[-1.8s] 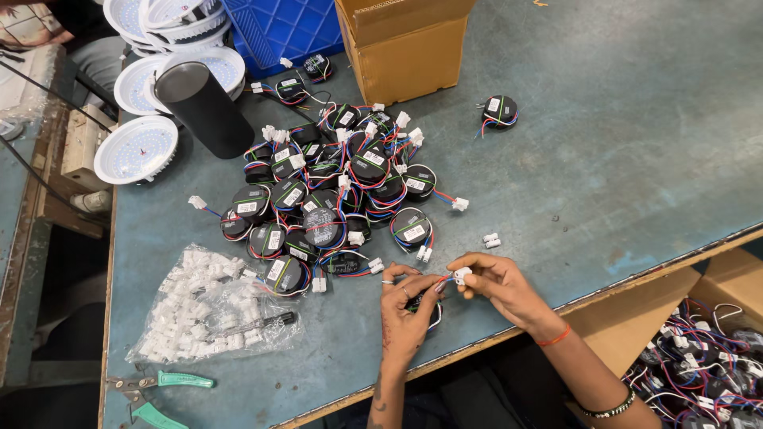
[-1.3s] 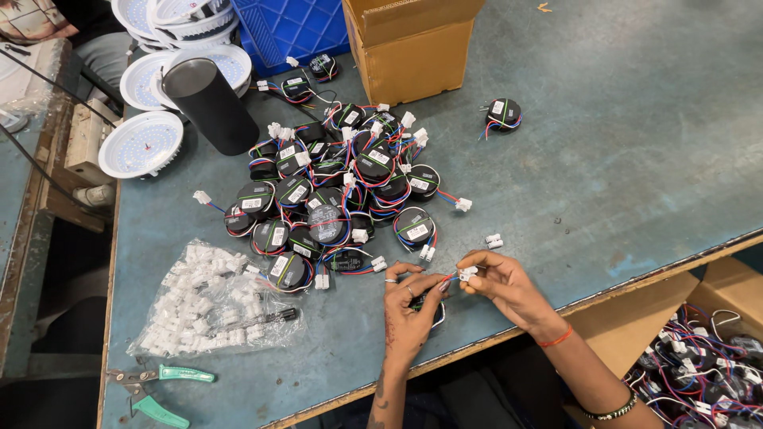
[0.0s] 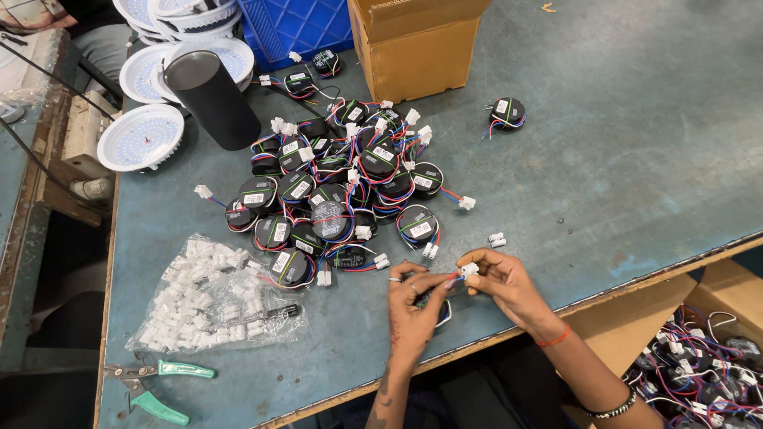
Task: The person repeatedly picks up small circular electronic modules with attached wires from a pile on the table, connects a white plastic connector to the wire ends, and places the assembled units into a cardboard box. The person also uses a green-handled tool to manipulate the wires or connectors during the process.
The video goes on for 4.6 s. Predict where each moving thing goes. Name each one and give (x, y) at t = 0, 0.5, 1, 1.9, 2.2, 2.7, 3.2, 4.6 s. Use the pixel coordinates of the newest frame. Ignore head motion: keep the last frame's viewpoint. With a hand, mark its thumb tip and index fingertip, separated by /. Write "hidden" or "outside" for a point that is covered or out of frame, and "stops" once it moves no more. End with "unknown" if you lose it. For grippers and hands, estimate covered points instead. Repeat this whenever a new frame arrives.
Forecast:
round black wired module with grey printed face: (432, 309) (428, 307) (429, 308) (430, 310) (431, 312) (415, 302) (386, 302) (361, 283)
white plastic connector: (469, 271) (469, 275) (470, 277) (471, 282) (469, 284) (435, 268) (403, 253) (388, 244)
round black wired module: (508, 113) (508, 113) (508, 113) (508, 113) (508, 113) (508, 113) (509, 113) (456, 285)
left hand: (449, 287)/(451, 278) (443, 285)/(445, 278) (445, 285)/(445, 277) (447, 289)/(452, 283) (448, 290)/(452, 284) (421, 279)/(417, 265) (448, 286)/(441, 279) (437, 284)/(428, 278)
right hand: (470, 280)/(460, 266) (471, 280)/(462, 271) (468, 282)/(459, 275) (469, 293)/(463, 283) (465, 293)/(459, 286) (489, 257)/(494, 228) (511, 138)/(504, 122) (472, 305)/(472, 296)

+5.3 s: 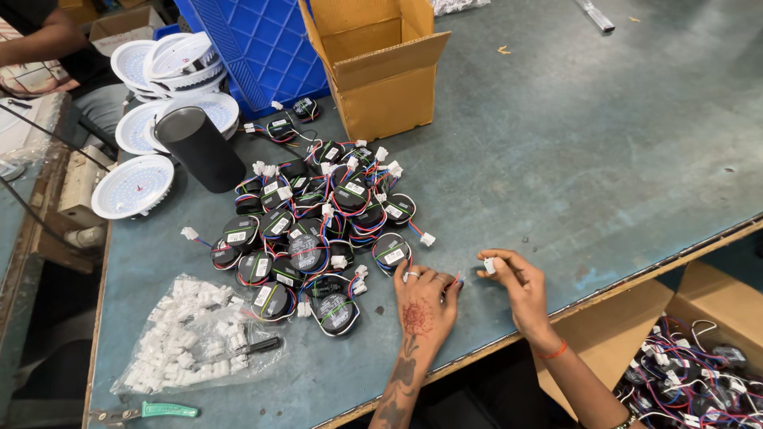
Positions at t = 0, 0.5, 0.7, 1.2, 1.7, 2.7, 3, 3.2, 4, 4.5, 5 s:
white plastic connector: (490, 265) (457, 274) (450, 279) (447, 283) (448, 283) (446, 279) (446, 279) (445, 279) (445, 278) (443, 283) (445, 276)
left hand: (458, 284)/(455, 282) (430, 291)/(429, 284) (435, 295)/(436, 288) (428, 292)/(426, 286) (426, 291)/(424, 287) (420, 294)/(422, 284) (422, 296)/(425, 285) (419, 297)/(424, 286) (417, 297)/(423, 283) (415, 303)/(424, 286) (435, 303)/(420, 272)
right hand: (497, 260)/(484, 254) (459, 275)/(448, 268) (450, 282)/(439, 273) (452, 282)/(439, 278) (447, 295)/(436, 277) (452, 281)/(442, 272) (451, 280)/(442, 273) (450, 278)/(440, 273) (450, 280)/(440, 276) (443, 289)/(437, 290) (446, 280)/(439, 268)

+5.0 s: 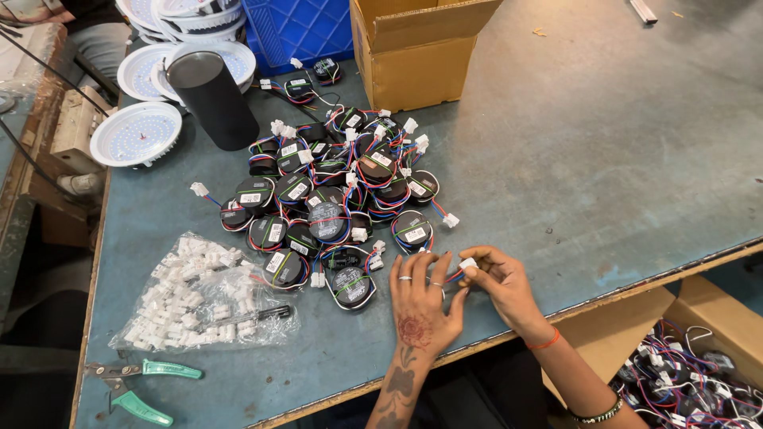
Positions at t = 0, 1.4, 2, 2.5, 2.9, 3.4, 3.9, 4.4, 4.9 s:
round black wired module: hidden (458, 285) (459, 275) (433, 260) (452, 271) (543, 203) stops
white plastic connector: (469, 266) (449, 275) (426, 251) (425, 208) (448, 220) (578, 173) stops
bunch of green rubber bands: hidden hidden (490, 262) (475, 268) (484, 271) (573, 226) (495, 220) (422, 215) (417, 222)
left hand: (461, 292)/(448, 259) (474, 284)/(454, 251) (461, 282)/(443, 245) (428, 269)/(421, 243) (458, 280)/(438, 246) (435, 263)/(413, 227) (429, 254)/(394, 219) (432, 255)/(399, 213) (430, 242)/(386, 213)
right hand: (469, 270)/(461, 257) (473, 280)/(474, 282) (500, 255)/(496, 257) (487, 260)/(474, 255) (462, 283)/(459, 258) (544, 219)/(554, 202) (412, 229)/(413, 223) (431, 242)/(432, 235) (425, 228)/(424, 231)

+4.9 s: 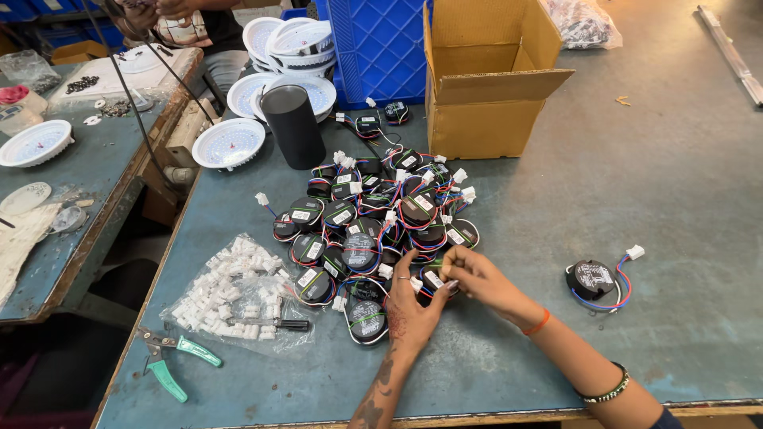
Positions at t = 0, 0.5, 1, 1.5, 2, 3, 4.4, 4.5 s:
round black wired module with white label: (435, 278) (437, 275) (489, 302) (550, 278) stops
round black wired module with white label: (418, 207) (418, 207) (418, 207) (419, 207) (447, 229) (467, 259) (545, 201) (545, 201)
bunch of green rubber bands: (442, 263) (452, 256) (527, 207) (611, 181) (488, 215) (478, 237) (551, 208) (543, 208)
left hand: (448, 286)/(411, 250) (439, 282)/(415, 248) (480, 299)/(475, 281) (469, 231)/(457, 195) (445, 229)/(440, 204) (471, 270)/(463, 244) (448, 246)/(434, 211) (449, 247)/(437, 212)
right hand: (449, 271)/(448, 274) (456, 259)/(469, 271) (535, 202)/(523, 205) (599, 183)/(603, 170) (484, 235)/(487, 217) (483, 240)/(474, 246) (567, 198)/(553, 210) (555, 200)/(540, 210)

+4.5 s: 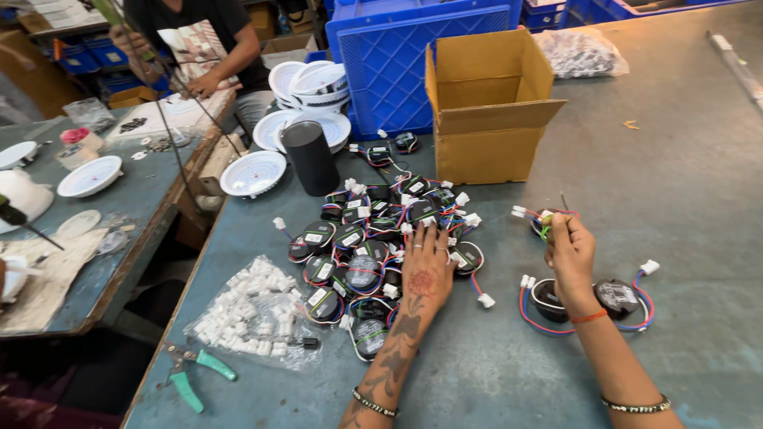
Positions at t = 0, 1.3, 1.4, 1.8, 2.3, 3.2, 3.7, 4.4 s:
round black wired module: hidden (442, 295) (446, 296) (457, 295) (461, 290) (459, 219) (478, 231) (549, 252)
bunch of green rubber bands: (547, 224) (449, 283) (453, 283) (470, 274) (476, 266) (519, 223) (515, 244) (567, 219)
left hand: (457, 263)/(445, 229) (449, 298)/(430, 262) (453, 300)/(434, 265) (468, 305)/(435, 269) (454, 293)/(434, 266) (451, 230)/(457, 218) (468, 239)/(489, 233) (533, 235)/(522, 215)
right hand: (559, 216)/(545, 225) (454, 295)/(448, 283) (456, 296)/(453, 284) (467, 272)/(469, 284) (474, 255)/(477, 272) (518, 227)/(510, 233) (508, 247)/(512, 257) (580, 206)/(565, 212)

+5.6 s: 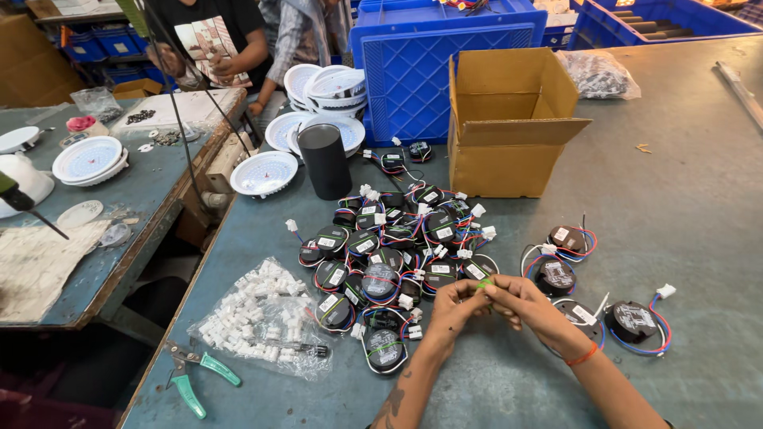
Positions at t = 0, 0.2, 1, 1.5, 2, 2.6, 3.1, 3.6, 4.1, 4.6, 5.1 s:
round black wired module with grey printed face: (379, 280) (379, 280) (379, 280) (379, 280) (378, 284) (459, 288) (472, 294) (482, 298) (485, 299) (491, 293) (556, 269)
bunch of green rubber bands: (484, 284) (488, 279) (495, 296) (480, 310) (508, 260) (502, 275) (501, 287) (498, 272) (508, 269) (590, 246) (597, 243)
left hand: (486, 293)/(490, 290) (487, 292)/(487, 288) (471, 291)/(477, 294) (475, 293)/(481, 298) (413, 283)/(389, 252) (444, 271)/(467, 272) (463, 281)/(470, 269) (479, 292)/(480, 273) (479, 290)/(480, 295) (494, 287)/(487, 276) (582, 268)/(571, 249)
right hand: (488, 289)/(488, 303) (492, 285)/(482, 294) (499, 278)/(497, 290) (501, 315)/(497, 329) (516, 266)/(495, 260) (492, 288)/(489, 273) (489, 293)/(489, 285) (501, 282)/(486, 280) (514, 262)/(513, 288) (586, 232)/(577, 256) (585, 232)/(581, 251)

